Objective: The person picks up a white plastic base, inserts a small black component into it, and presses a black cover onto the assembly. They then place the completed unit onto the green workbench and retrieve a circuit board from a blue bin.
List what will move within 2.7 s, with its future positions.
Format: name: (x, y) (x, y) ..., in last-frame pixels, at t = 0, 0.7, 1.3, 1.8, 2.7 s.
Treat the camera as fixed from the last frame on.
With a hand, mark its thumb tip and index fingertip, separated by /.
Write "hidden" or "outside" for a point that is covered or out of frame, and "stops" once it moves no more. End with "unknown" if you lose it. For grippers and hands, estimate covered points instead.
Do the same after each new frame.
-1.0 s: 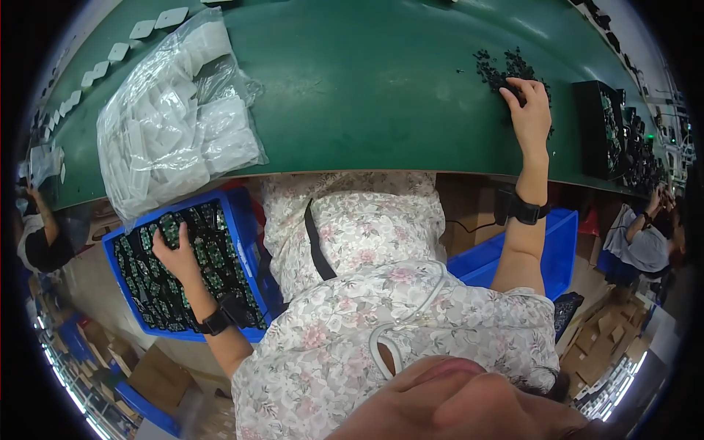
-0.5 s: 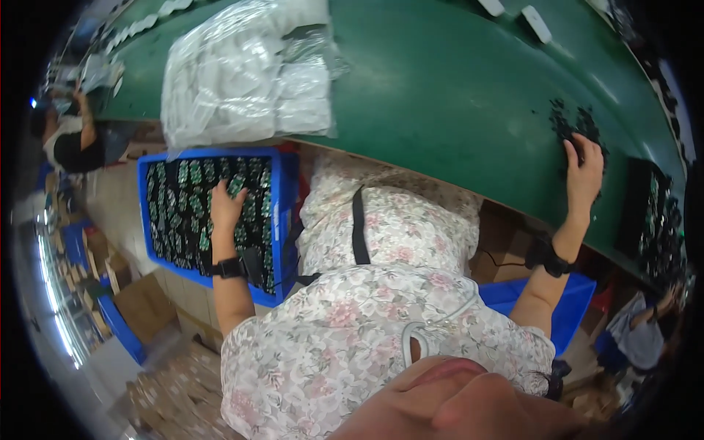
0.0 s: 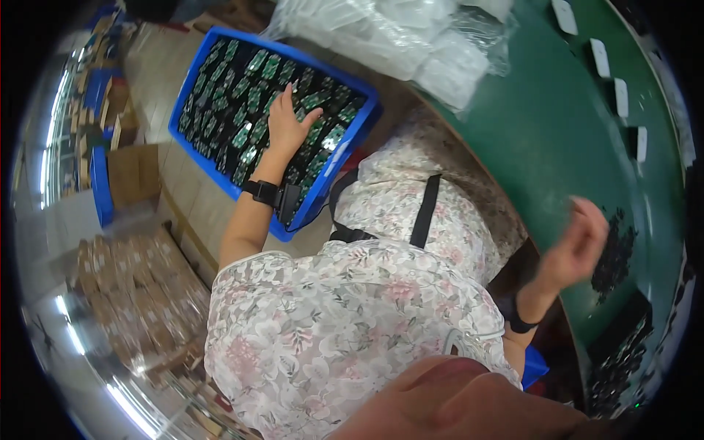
left hand: (317, 110)/(288, 83) (359, 169)/(312, 123) (377, 164)/(317, 128) (361, 155)/(293, 138) (322, 124)/(298, 129)
right hand: (580, 211)/(579, 200) (319, 109)/(318, 89) (317, 124)/(314, 105) (325, 113)/(322, 92) (309, 105)/(308, 90)

